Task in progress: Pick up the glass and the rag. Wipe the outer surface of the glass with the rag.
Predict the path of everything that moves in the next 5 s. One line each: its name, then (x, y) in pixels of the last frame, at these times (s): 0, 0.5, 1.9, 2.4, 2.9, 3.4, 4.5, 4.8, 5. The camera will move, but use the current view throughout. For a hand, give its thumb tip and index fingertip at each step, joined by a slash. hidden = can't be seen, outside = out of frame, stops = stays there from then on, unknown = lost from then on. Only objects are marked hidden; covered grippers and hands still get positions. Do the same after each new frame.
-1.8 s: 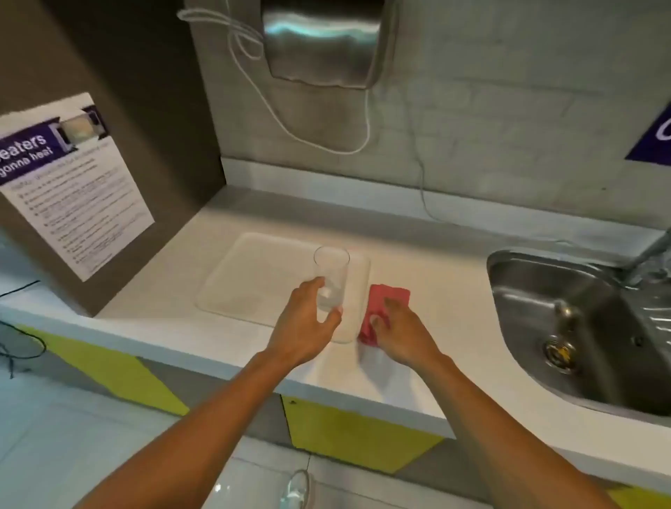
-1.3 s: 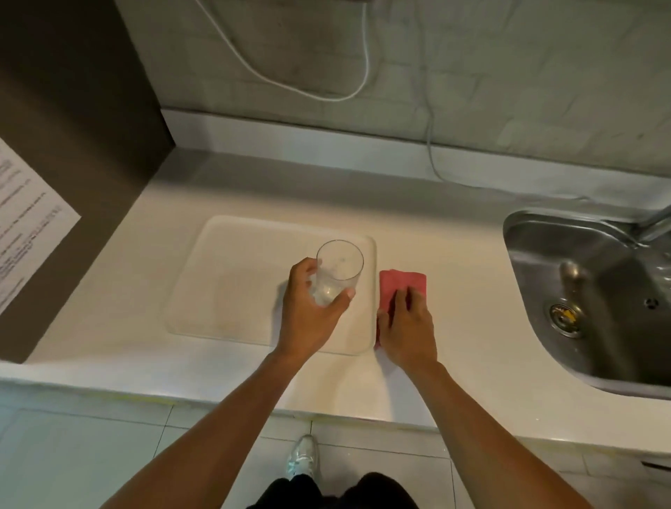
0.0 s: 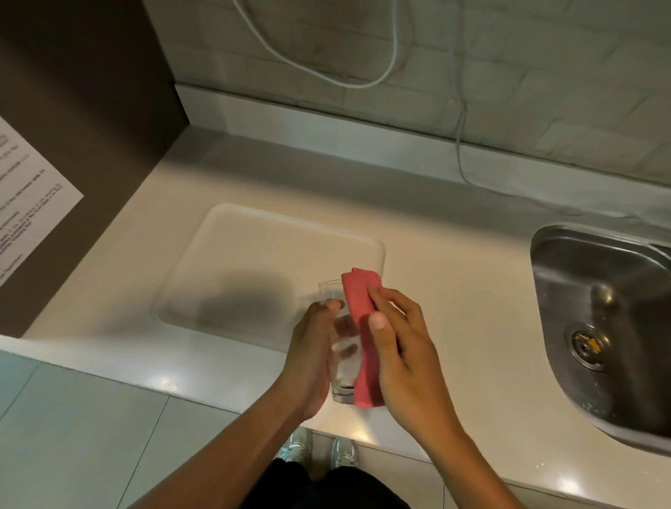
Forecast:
clear drinking glass: (344, 340) (350, 357) (349, 350) (344, 333) (354, 343) (343, 330) (341, 330) (350, 351) (340, 344)
pink rag: (366, 334) (371, 339) (373, 342) (370, 356) (377, 355) (366, 369) (359, 368) (367, 338) (358, 364)
left hand: (337, 306)/(351, 308) (334, 311)/(361, 320) (329, 304)/(365, 311) (321, 296)/(361, 305) (331, 300)/(369, 313) (321, 291)/(359, 304) (319, 294)/(363, 310) (327, 305)/(371, 314) (318, 302)/(366, 317)
right hand: (377, 318)/(371, 285) (371, 326)/(371, 289) (365, 327)/(375, 283) (367, 338)/(371, 293) (379, 332)/(377, 287) (364, 351)/(366, 303) (360, 359)/(359, 308) (365, 320)/(366, 276) (361, 348)/(359, 304)

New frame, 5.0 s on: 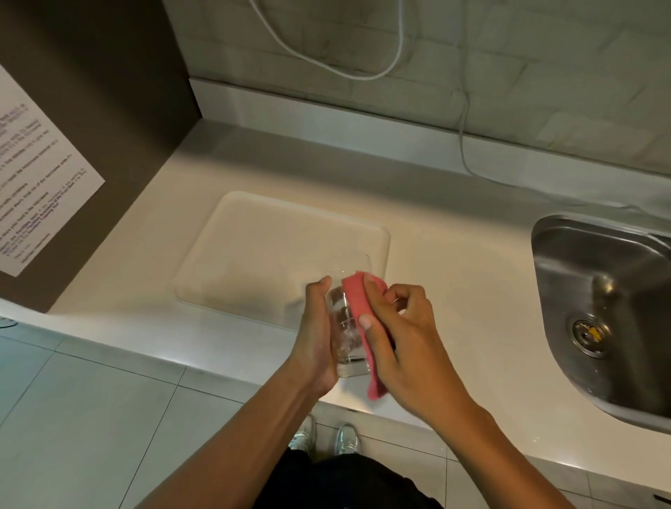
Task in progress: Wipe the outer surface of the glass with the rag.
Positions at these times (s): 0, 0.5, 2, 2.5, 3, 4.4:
clear drinking glass: (347, 315) (359, 326) (357, 321) (361, 325) (345, 316) (341, 296)
pink rag: (365, 330) (381, 322) (379, 342) (378, 313) (367, 340) (361, 340)
left hand: (326, 277)/(372, 292) (336, 284)/(378, 299) (330, 275)/(369, 295) (336, 278)/(380, 298) (323, 272)/(363, 289) (318, 258)/(364, 283)
right hand: (367, 315)/(366, 275) (384, 298)/(384, 255) (382, 320)/(375, 281) (381, 286)/(377, 250) (365, 322)/(359, 280) (365, 339)/(357, 294)

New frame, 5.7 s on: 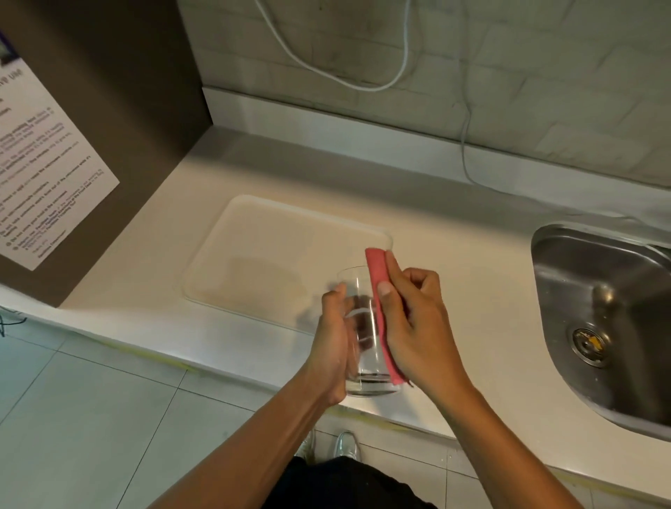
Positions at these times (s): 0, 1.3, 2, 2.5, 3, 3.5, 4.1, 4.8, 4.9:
clear drinking glass: (365, 331) (368, 325) (364, 323) (354, 305) (351, 302) (354, 300) (360, 313) (362, 316) (365, 316)
pink rag: (382, 313) (390, 306) (387, 308) (370, 320) (375, 336) (373, 320) (388, 317) (387, 317) (387, 304)
left hand: (336, 286)/(371, 302) (338, 262)/(372, 295) (335, 262)/(374, 291) (327, 252)/(374, 276) (325, 250)/(367, 283) (325, 248)/(373, 278) (332, 255)/(385, 285) stops
right hand: (383, 287)/(384, 252) (393, 281)/(394, 247) (391, 281)/(389, 247) (371, 306)/(367, 264) (380, 320)/(373, 281) (373, 305)/(367, 264) (387, 286)/(382, 250) (388, 286)/(382, 250) (387, 274)/(382, 238)

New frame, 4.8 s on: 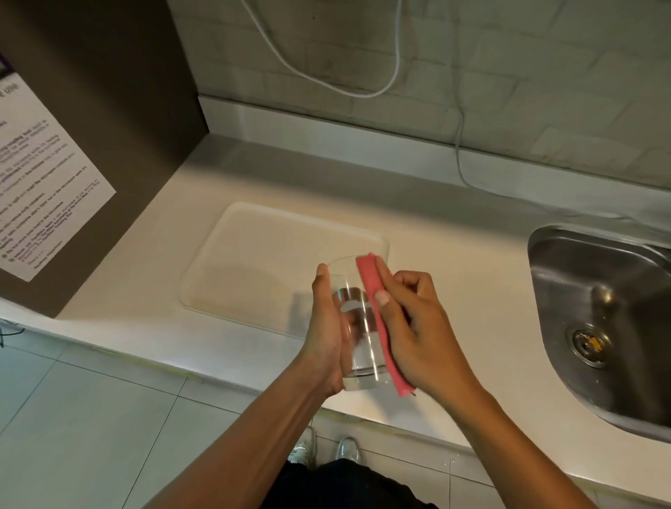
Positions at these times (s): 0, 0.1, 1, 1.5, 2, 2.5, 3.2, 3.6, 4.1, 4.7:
clear drinking glass: (358, 322) (360, 323) (360, 320) (359, 317) (351, 315) (362, 326) (352, 317) (345, 312) (338, 308) (360, 332)
pink rag: (382, 323) (381, 310) (374, 314) (375, 304) (368, 328) (384, 313) (374, 330) (368, 333) (355, 343) (381, 323)
left hand: (323, 266)/(380, 289) (324, 266)/(381, 286) (335, 259)/(379, 287) (332, 258)/(377, 286) (317, 259)/(367, 275) (336, 264)/(387, 283) (321, 260)/(378, 283) (314, 262)/(376, 288) (307, 257)/(362, 294) (327, 275)/(379, 300)
right hand: (382, 292)/(376, 256) (380, 280)/(375, 245) (376, 284)/(375, 249) (378, 277)/(376, 240) (361, 313)/(363, 269) (382, 280)/(386, 243) (375, 300)/(373, 263) (370, 305)/(365, 269) (358, 338)/(351, 295) (380, 288)/(375, 255)

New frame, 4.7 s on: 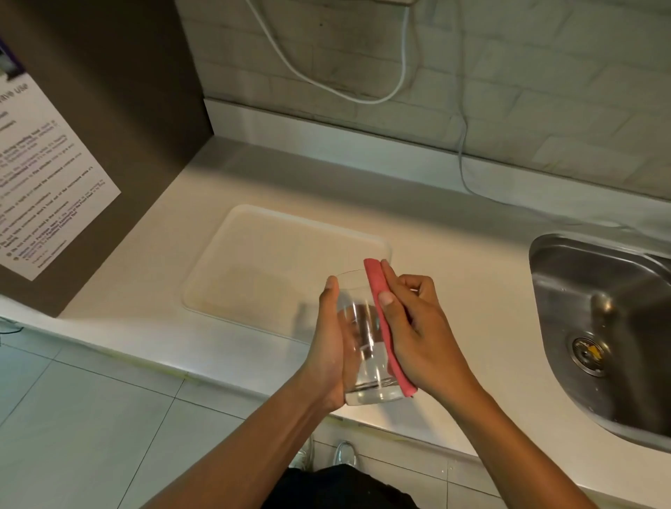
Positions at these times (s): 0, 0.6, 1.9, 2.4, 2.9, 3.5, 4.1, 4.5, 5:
clear drinking glass: (364, 337) (363, 327) (350, 319) (356, 317) (342, 310) (353, 321) (352, 320) (343, 312) (344, 311)
pink rag: (386, 327) (372, 314) (370, 341) (377, 323) (360, 354) (377, 342) (376, 342) (368, 328) (365, 326)
left hand: (332, 279)/(383, 304) (346, 271)/(382, 283) (318, 267)/(368, 291) (324, 270)/(382, 292) (310, 267)/(364, 296) (326, 273)/(382, 299) (341, 267)/(378, 302) (328, 268)/(385, 296) (330, 267)/(377, 282)
right hand: (386, 293)/(380, 260) (376, 292)/(373, 253) (371, 322)/(366, 282) (375, 291)/(374, 257) (364, 346)/(356, 304) (371, 312)/(369, 274) (379, 314)/(368, 280) (372, 337)/(378, 286) (369, 311)/(360, 273)

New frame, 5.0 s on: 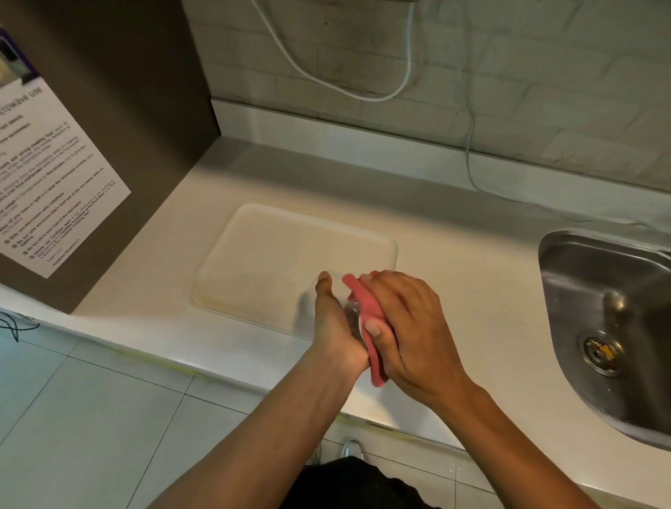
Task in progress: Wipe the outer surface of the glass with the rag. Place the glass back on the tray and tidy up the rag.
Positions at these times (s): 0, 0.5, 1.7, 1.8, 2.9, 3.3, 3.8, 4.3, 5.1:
clear drinking glass: (349, 309) (350, 302) (347, 295) (346, 295) (348, 306) (341, 263) (331, 257) (338, 270) (345, 269)
pink rag: (369, 323) (380, 308) (376, 318) (374, 314) (387, 317) (389, 335) (416, 350) (438, 351) (424, 350)
left hand: (335, 265)/(382, 279) (331, 261)/(380, 276) (327, 266)/(383, 277) (324, 269)/(384, 276) (325, 275)/(381, 285) (309, 239)/(339, 254) (353, 245)/(320, 231) (361, 275)/(326, 250) (412, 318)/(405, 316)
right hand: (373, 308)/(364, 271) (377, 293)/(373, 252) (384, 307)/(384, 263) (379, 312)/(380, 268) (400, 282)/(376, 264) (388, 289)/(369, 284) (407, 327)/(391, 309) (444, 333)/(415, 310) (433, 349)/(417, 317)

